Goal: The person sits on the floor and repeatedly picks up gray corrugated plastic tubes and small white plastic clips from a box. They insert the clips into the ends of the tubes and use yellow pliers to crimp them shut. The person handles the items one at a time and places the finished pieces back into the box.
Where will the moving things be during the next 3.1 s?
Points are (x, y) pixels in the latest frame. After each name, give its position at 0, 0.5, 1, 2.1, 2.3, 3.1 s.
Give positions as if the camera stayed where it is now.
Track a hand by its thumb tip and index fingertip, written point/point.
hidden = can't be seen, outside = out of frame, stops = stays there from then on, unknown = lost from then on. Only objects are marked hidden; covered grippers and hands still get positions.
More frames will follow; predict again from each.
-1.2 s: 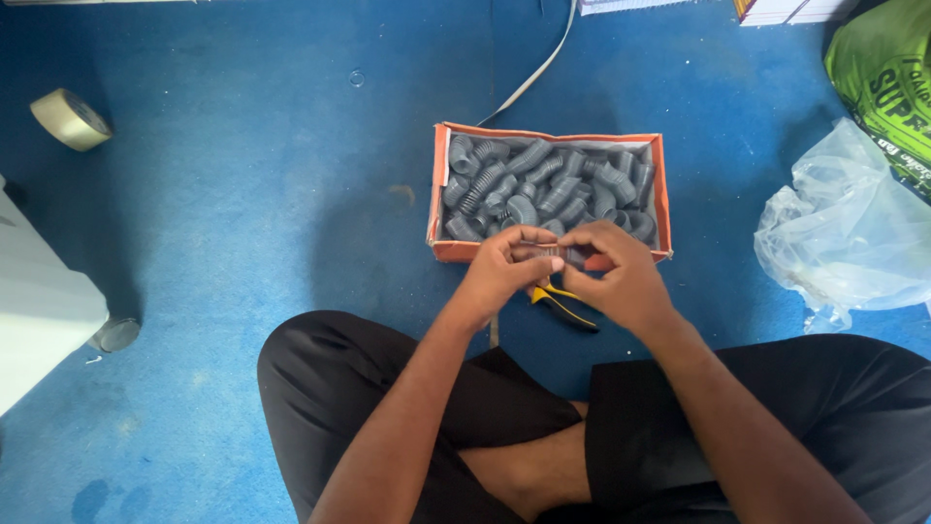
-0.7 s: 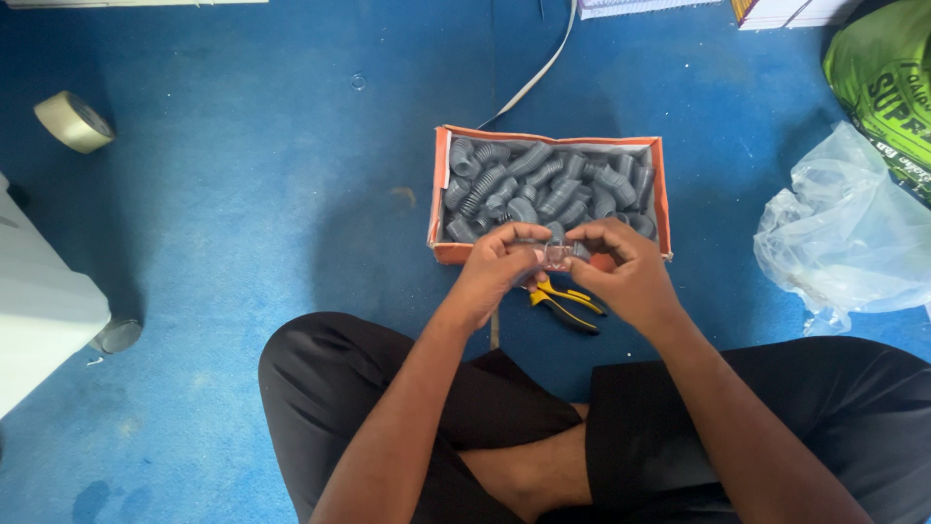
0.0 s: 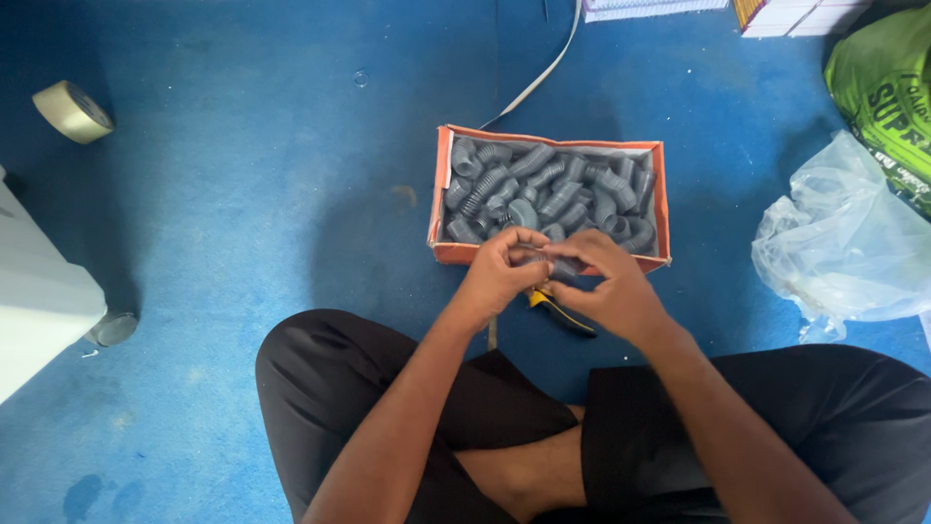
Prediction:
right hand: (550, 292)/(546, 249) (559, 281)/(554, 251) (562, 279)/(561, 250) (560, 279)/(560, 252) (562, 280)/(560, 252) (574, 271)/(571, 247)

